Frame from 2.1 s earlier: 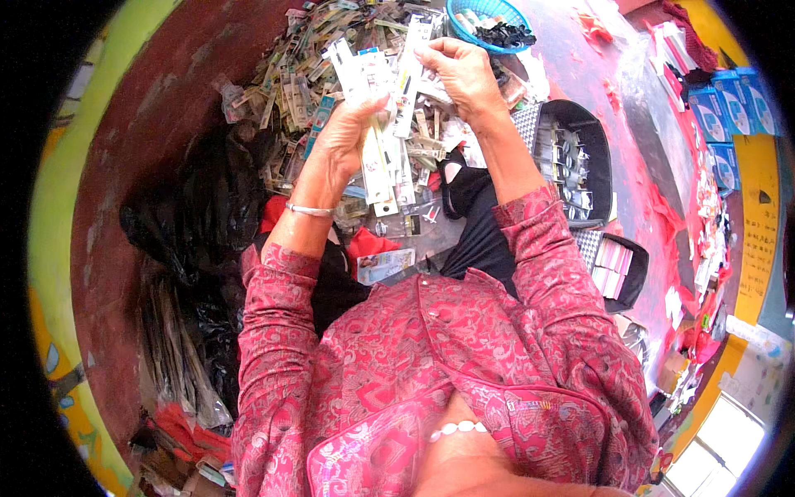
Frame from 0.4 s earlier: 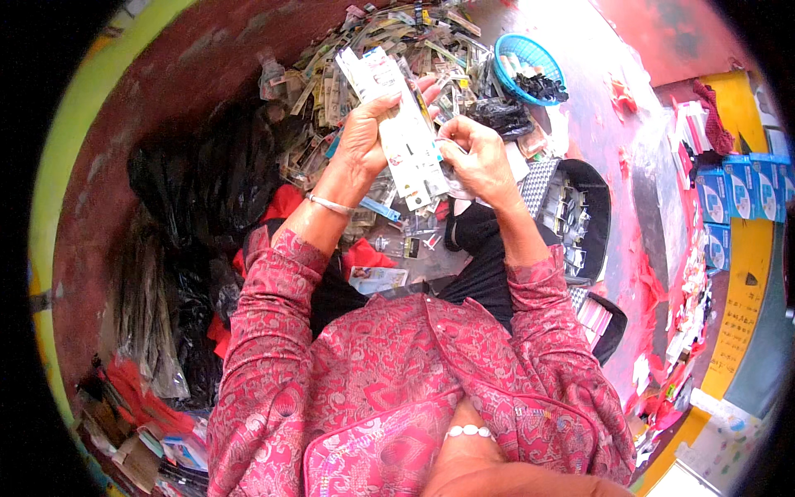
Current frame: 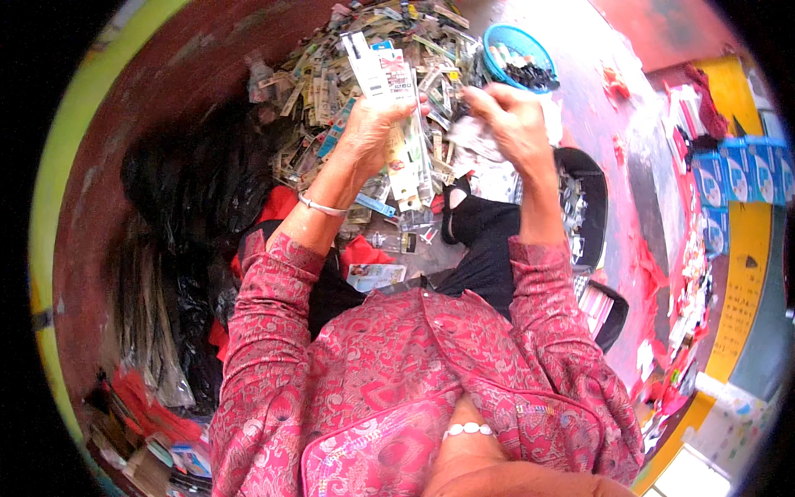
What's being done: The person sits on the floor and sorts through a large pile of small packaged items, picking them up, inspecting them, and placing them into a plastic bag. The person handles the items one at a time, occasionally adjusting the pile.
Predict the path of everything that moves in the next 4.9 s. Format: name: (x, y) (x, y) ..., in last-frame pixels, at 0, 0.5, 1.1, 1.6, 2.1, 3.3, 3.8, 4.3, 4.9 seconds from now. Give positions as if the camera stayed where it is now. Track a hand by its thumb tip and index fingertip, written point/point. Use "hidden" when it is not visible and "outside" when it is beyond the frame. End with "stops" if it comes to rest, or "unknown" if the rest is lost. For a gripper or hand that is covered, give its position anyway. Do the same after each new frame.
bundle of long packaged toothbrushes: (395, 122) (407, 143) (400, 143) (387, 128) (376, 113) (409, 147) (409, 152) (415, 151) (414, 145)
crumpled white cloth: (475, 137) (461, 137) (488, 122) (459, 133) (453, 169) hidden (490, 105) (443, 142) (473, 116)
left hand: (411, 103)/(413, 89) (426, 129)/(433, 114) (411, 121)/(423, 113) (387, 95)/(393, 88) (390, 89)/(387, 77) (430, 137)/(430, 122) (431, 138)/(433, 127) (431, 150)/(437, 127) (428, 142)/(431, 121)
right hand: (461, 98)/(468, 111) (435, 107)/(446, 90) (490, 79)/(490, 75) (470, 95)/(473, 92) (442, 133)/(436, 132) (425, 96)/(431, 87) (509, 60)/(506, 71) (417, 115)/(439, 118) (475, 73)/(481, 84)

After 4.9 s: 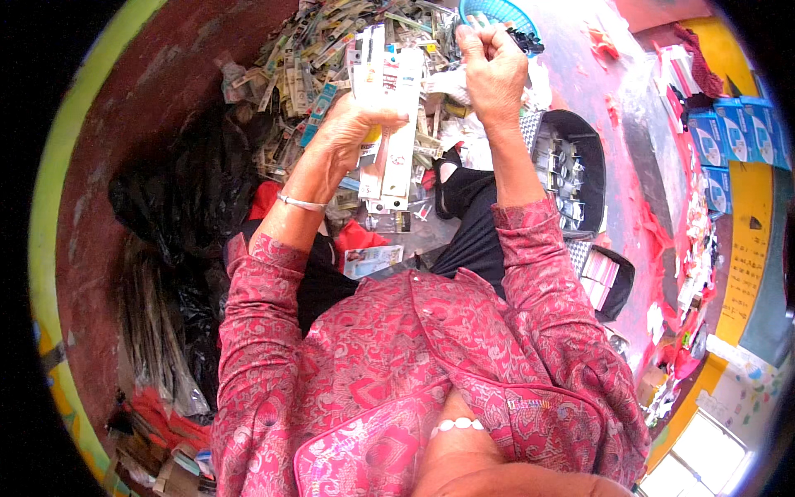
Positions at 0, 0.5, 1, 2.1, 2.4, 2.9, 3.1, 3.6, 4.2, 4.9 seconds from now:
bundle of long packaged toothbrushes: (389, 122) (377, 117) (362, 103) (374, 131) (387, 134) (371, 111) (366, 105) (372, 109) (377, 110) (372, 99)
crumpled white cloth: (447, 84) (463, 76) (430, 139) (472, 141) (481, 99) (477, 47) (461, 66) (446, 84) (439, 90) (453, 103)
left hand: (402, 117)/(404, 96) (381, 97)/(381, 85) (369, 82)/(366, 70) (393, 96)/(407, 116) (414, 134)/(414, 123) (381, 110)/(385, 87) (383, 106)/(382, 87) (391, 100)/(386, 87) (401, 111)/(391, 91) (396, 107)/(390, 87)
right hand: (444, 40)/(453, 50) (469, 27)/(469, 36) (391, 121)/(398, 123) (443, 130)/(437, 124) (464, 71)/(464, 71) (474, 33)/(485, 38) (477, 31)/(460, 49) (433, 52)/(424, 51) (435, 49)/(446, 56) (440, 53)/(430, 75)

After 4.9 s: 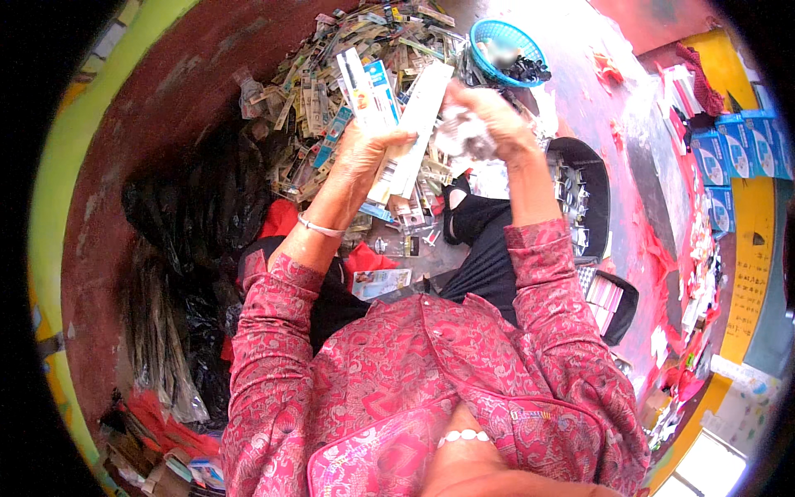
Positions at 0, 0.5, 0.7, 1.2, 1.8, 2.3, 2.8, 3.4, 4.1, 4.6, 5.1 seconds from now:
bundle of long packaged toothbrushes: (388, 127) (377, 148) (396, 149) (403, 156) (399, 155) (387, 145) (354, 128) (359, 120) (390, 150) (394, 156) (391, 162)
crumpled white cloth: (463, 133) (472, 129) (441, 142) (453, 120) (495, 105) (459, 108) (428, 170) (435, 177) (431, 119) (452, 136) (436, 142)
left hand: (410, 136)/(405, 115) (391, 114)/(405, 113) (411, 128)/(414, 114) (434, 153)/(432, 138) (401, 117)/(418, 117) (388, 115)/(396, 103) (357, 99)/(352, 92) (362, 94)/(360, 84) (407, 130)/(408, 113) (416, 141)/(418, 119) (414, 145)/(414, 127)
right hand: (452, 84)/(443, 105) (442, 99)/(441, 106) (414, 111)/(420, 124) (422, 85)/(432, 91) (483, 71)/(474, 69) (465, 81)/(465, 78) (410, 142)/(417, 146) (403, 145)/(412, 163) (430, 84)/(441, 86) (423, 96)/(429, 114) (408, 99)/(426, 106)

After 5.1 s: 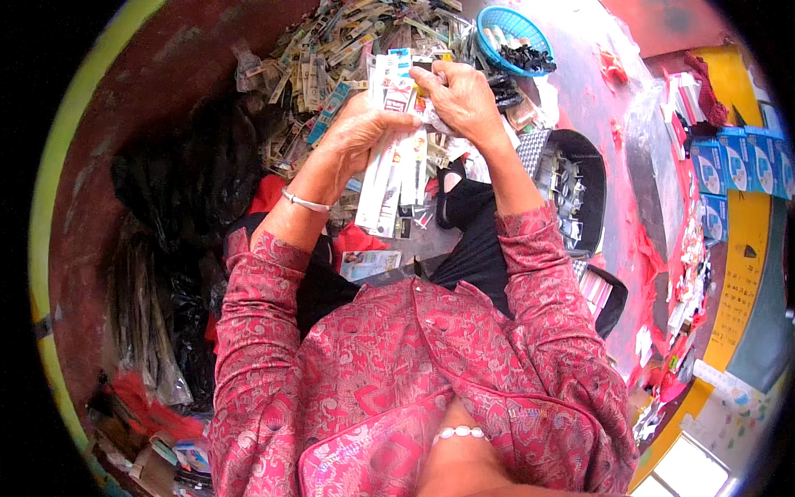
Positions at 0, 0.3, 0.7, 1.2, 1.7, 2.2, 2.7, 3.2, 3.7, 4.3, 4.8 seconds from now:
bundle of long packaged toothbrushes: (393, 139) (392, 137) (396, 146) (397, 142) (394, 135) (394, 139) (403, 142) (405, 138) (396, 130) (378, 115) (393, 123)
crumpled white cloth: (441, 122) (437, 114) (443, 129) (468, 113) (469, 111) (476, 106) (467, 113) (437, 108) (439, 98) (456, 133) (454, 158)
left hand: (418, 123)/(420, 105) (413, 126)/(416, 108) (420, 125)/(427, 106) (409, 109)/(431, 104) (421, 115)/(433, 98) (402, 92)/(433, 95) (417, 123)/(435, 111) (427, 123)/(430, 110) (410, 107)/(409, 94) (390, 89)/(390, 80) (408, 104)/(412, 99)
right hand: (416, 76)/(432, 85) (417, 84)/(428, 72) (417, 102)/(425, 96) (446, 78)/(451, 74) (450, 78)/(458, 71) (456, 73)/(464, 68) (447, 79)/(456, 74) (450, 60)/(461, 58) (450, 57)/(455, 59) (432, 90)/(436, 102) (418, 130)/(432, 138)

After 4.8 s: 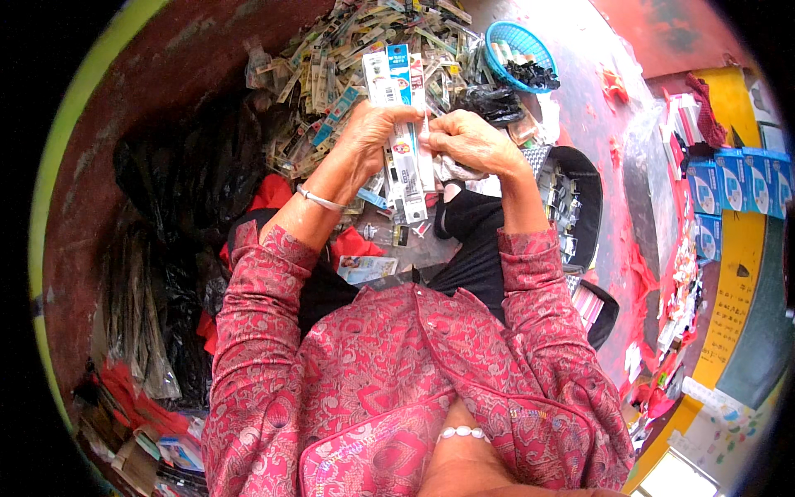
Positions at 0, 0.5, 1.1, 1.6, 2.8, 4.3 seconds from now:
bundle of long packaged toothbrushes: (402, 130) (387, 118) (405, 121) (385, 118) (409, 130) (385, 104)
crumpled white cloth: (460, 168) (434, 181) (458, 172) (474, 154) (503, 101) (449, 163)
left hand: (418, 112)/(421, 108) (400, 85)/(400, 83) (422, 102)/(423, 95) (400, 90)/(405, 89) (426, 124)/(430, 110) (393, 87)/(396, 78)
right hand: (426, 139)/(439, 147) (399, 158)/(421, 136) (435, 138)/(436, 144) (442, 121)/(437, 134) (505, 62)/(507, 66) (428, 125)/(428, 132)

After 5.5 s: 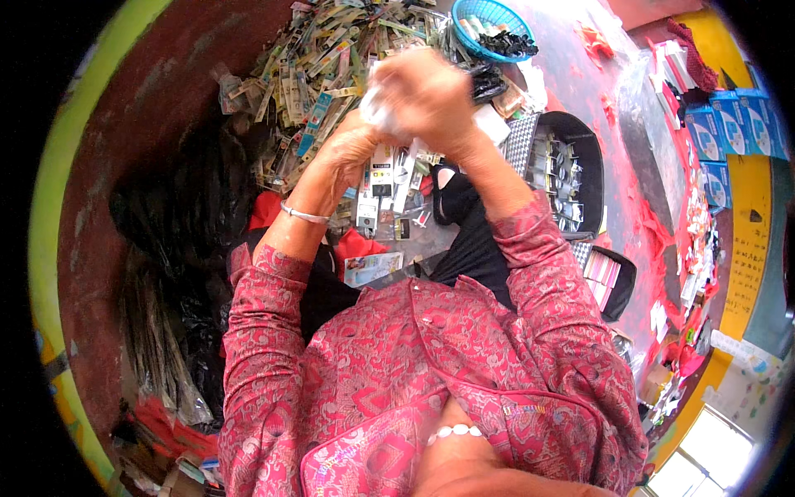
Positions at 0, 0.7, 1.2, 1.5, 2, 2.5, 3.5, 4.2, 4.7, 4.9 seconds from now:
bundle of long packaged toothbrushes: (386, 147) (355, 114) (356, 117) (371, 123) (362, 119) (378, 146) (375, 122) (335, 106) (319, 106) (303, 104)
crumpled white cloth: (379, 109) (414, 150) (416, 147) (421, 140) (455, 118) (486, 129) (464, 55) (439, 99) (418, 139) (490, 105)
clear toothbrush package: hidden hidden hidden hidden hidden hidden hidden (341, 110) (352, 101) (419, 35)
left hand: (407, 137)/(407, 118) (365, 95)/(364, 89) (369, 84)/(376, 83) (379, 93)/(399, 88) (378, 104)/(385, 93) (403, 135)/(411, 129) (389, 114)/(406, 107) (345, 89)/(341, 86) (315, 72)/(319, 74) (298, 75)/(304, 73)
right hand: (398, 66)/(399, 62) (378, 125)/(395, 115) (386, 128)/(392, 125) (395, 112)/(398, 112) (431, 88)/(428, 81) (454, 116)/(458, 108) (483, 20)/(483, 31) (373, 160)/(405, 149) (408, 101)/(416, 99) (488, 63)/(488, 67)

